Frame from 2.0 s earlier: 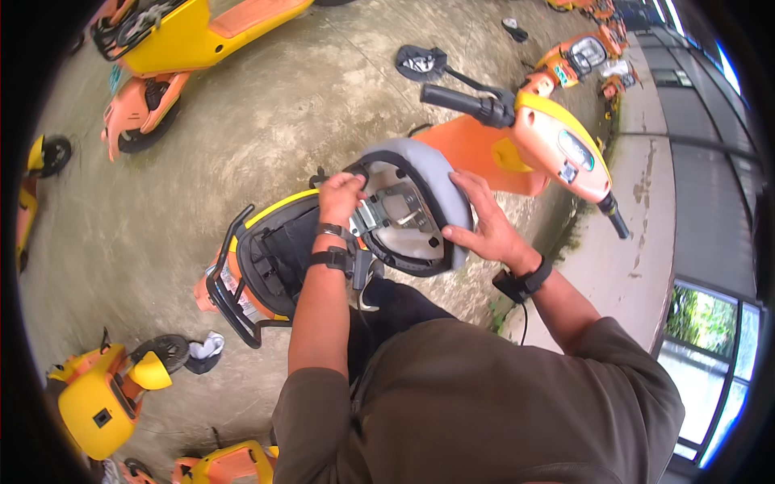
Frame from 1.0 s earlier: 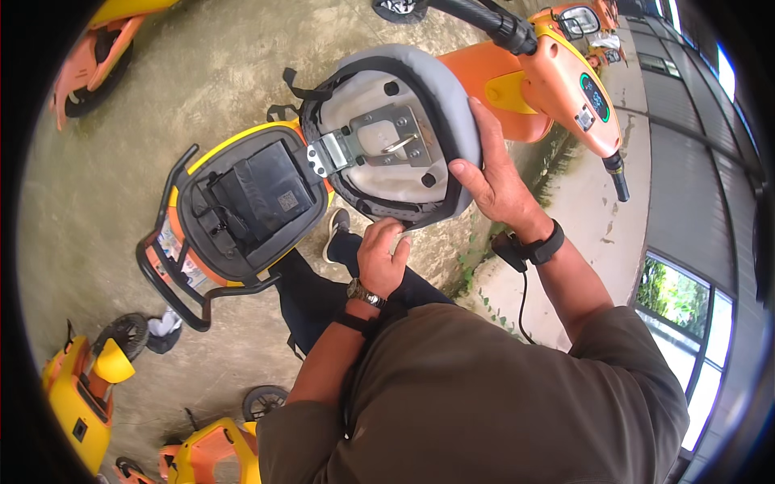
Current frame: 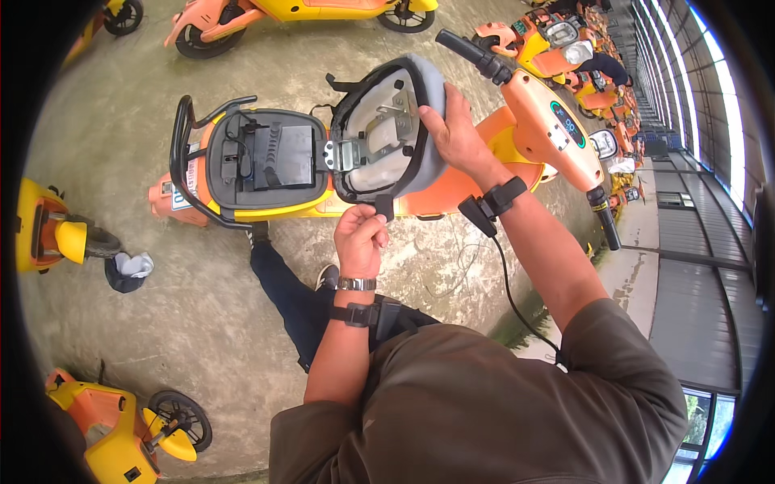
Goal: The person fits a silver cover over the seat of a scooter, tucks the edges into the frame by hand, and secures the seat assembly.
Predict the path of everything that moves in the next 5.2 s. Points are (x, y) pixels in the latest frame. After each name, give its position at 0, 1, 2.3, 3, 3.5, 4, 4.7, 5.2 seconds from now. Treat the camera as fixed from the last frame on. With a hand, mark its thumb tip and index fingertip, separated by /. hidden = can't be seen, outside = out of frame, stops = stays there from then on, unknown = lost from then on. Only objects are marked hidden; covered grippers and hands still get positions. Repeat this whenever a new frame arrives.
scooter seat with silver and grey cover: (387, 131) (405, 125) (258, 146) (255, 162) (254, 165) (257, 166) (255, 174) (274, 161)
left hand: (380, 217)/(370, 209) (362, 112)/(357, 109) (197, 70)/(184, 97) (209, 108)/(181, 107) (211, 116)/(185, 112) (214, 119)/(184, 115) (206, 134)/(179, 126) (264, 129)/(256, 98)
right hand: (422, 111)/(449, 84) (437, 153)/(443, 137) (328, 171)/(314, 172) (322, 169)/(313, 172) (318, 174)/(308, 181) (322, 170)/(311, 179) (322, 168)/(311, 184) (324, 197)/(311, 200)

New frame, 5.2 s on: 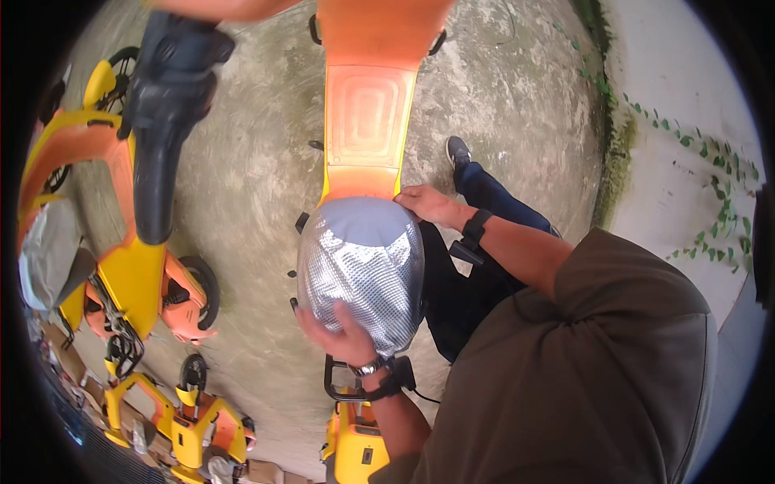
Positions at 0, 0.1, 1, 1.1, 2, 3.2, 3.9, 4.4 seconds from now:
left hand: (338, 304)/(303, 312) (352, 269)/(310, 265) (322, 250)/(280, 242) (321, 254)/(278, 250) (343, 250)/(295, 248) (340, 271)/(302, 262) (326, 257)/(300, 240) (329, 249)/(303, 234)
right hand: (395, 197)/(393, 205) (399, 202)/(394, 209) (388, 232)/(381, 233) (389, 232)/(383, 234) (395, 224)/(394, 223) (404, 193)/(404, 198) (363, 217)/(355, 190) (344, 198)/(344, 179)

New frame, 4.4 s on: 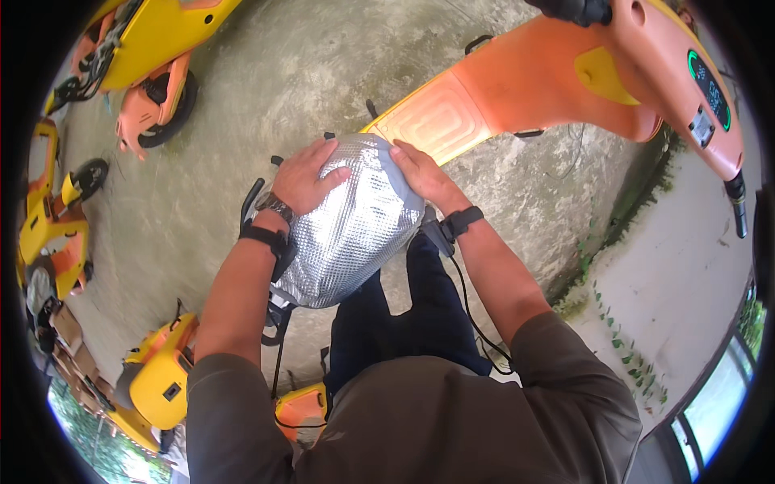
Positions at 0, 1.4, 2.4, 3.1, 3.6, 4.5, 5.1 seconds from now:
scooter seat with silver and grey cover: (349, 220) (324, 232) (354, 228) (450, 162) (454, 159) (450, 168) (452, 169)
left hand: (344, 174)/(331, 145) (323, 268)/(284, 277) (332, 284)/(322, 260) (450, 138)/(458, 140) (444, 86)/(433, 122) (411, 112)/(412, 133) (397, 100)/(398, 136)
right hand: (393, 153)/(396, 144) (312, 215)/(296, 179) (300, 145)/(302, 135) (481, 212)/(503, 114) (490, 207)/(513, 125) (496, 146)/(491, 141) (491, 140)/(494, 144)

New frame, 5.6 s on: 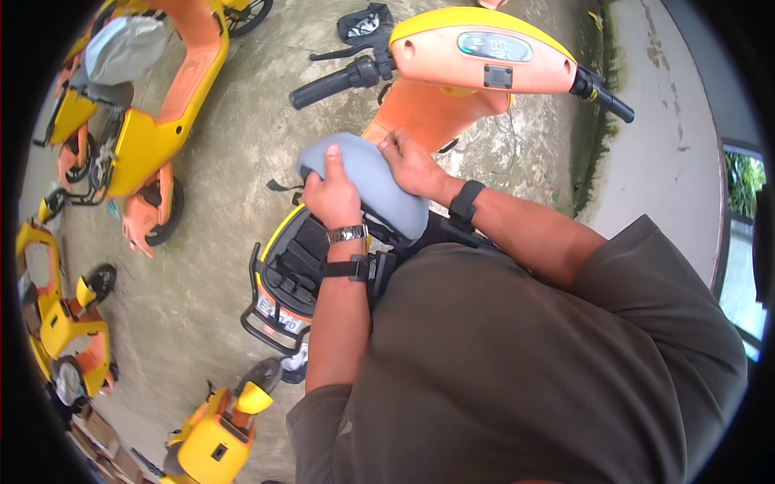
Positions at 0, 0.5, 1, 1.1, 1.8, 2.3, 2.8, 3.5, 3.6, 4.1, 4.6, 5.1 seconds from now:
scooter seat with silver and grey cover: (366, 188) (368, 184) (369, 186) (370, 187) (366, 185) (361, 186) (364, 183) (346, 195) (347, 196) (360, 197) (366, 196) (376, 187)
left hand: (330, 147)/(339, 172) (332, 152)/(339, 180) (340, 152)/(342, 185) (340, 154)/(345, 183) (365, 166)/(351, 171) (360, 164)/(354, 172) (328, 162)/(326, 169) (283, 164)/(293, 177) (284, 168)/(295, 177) (298, 173)/(316, 170) (316, 186)/(291, 178) (309, 161)/(309, 159)
right hand: (381, 147)/(387, 151) (377, 140)/(382, 156) (400, 164)/(406, 167) (409, 173)/(411, 173) (400, 152)/(399, 167) (396, 148)/(390, 164) (367, 143)/(372, 146) (332, 155)/(340, 158) (334, 156)/(342, 160) (348, 171)/(354, 157) (369, 167)/(356, 137) (332, 150)/(319, 147)

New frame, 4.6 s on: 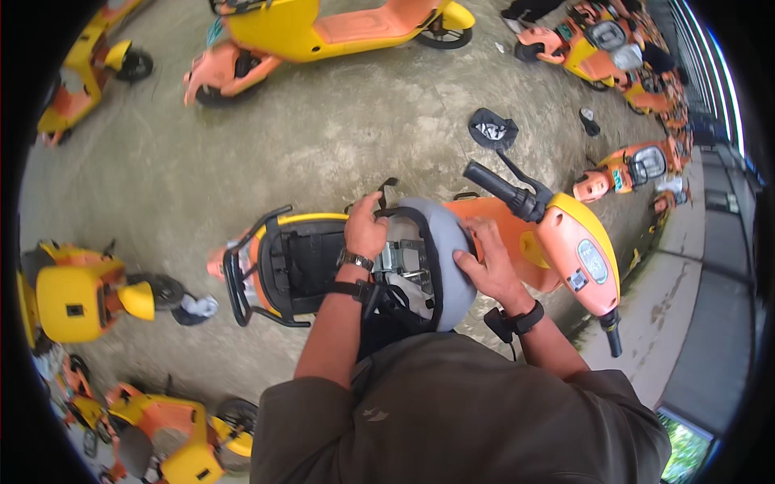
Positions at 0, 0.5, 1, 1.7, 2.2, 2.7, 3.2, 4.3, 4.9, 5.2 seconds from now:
scooter seat with silver and grey cover: (421, 265) (421, 267) (420, 266) (416, 274) (414, 283) (411, 277) (409, 275) (433, 265) (390, 255) (381, 253)
left hand: (383, 216)/(374, 191) (400, 195)/(400, 192) (421, 212)/(406, 200) (413, 314)/(405, 295) (416, 305)/(410, 303) (428, 274)/(421, 289) (430, 273)/(420, 291) (411, 234)/(409, 246) (379, 215)/(365, 222) (355, 214)/(348, 218)
right hand: (455, 254)/(465, 225) (438, 214)/(430, 200) (447, 217)/(439, 211) (403, 221)/(407, 211) (448, 321)/(448, 314) (439, 331)/(447, 321) (436, 339)/(444, 327) (449, 312)/(454, 314) (426, 298)/(426, 290) (427, 293)/(423, 289)

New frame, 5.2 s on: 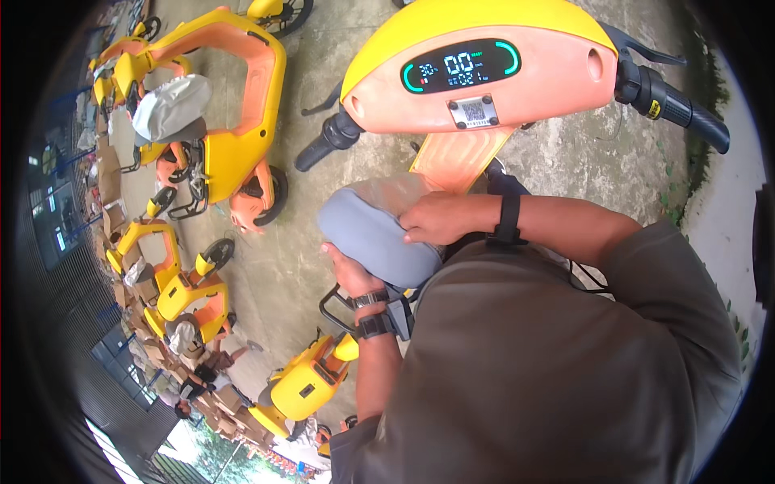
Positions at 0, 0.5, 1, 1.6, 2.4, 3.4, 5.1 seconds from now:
scooter seat with silver and grey cover: (380, 230) (395, 216) (388, 229) (386, 233) (386, 233) (386, 233) (404, 228)
left hand: (322, 245)/(343, 232) (388, 224)/(391, 216) (416, 350)/(419, 352) (381, 365)/(383, 364) (320, 325)/(322, 326) (252, 233)/(252, 232) (269, 134)/(267, 138)
right hand: (409, 242)/(418, 233) (433, 257)/(432, 225) (440, 224)/(435, 188) (481, 246)/(493, 237) (297, 264)/(299, 249) (465, 285)/(485, 270) (432, 247)/(444, 237)

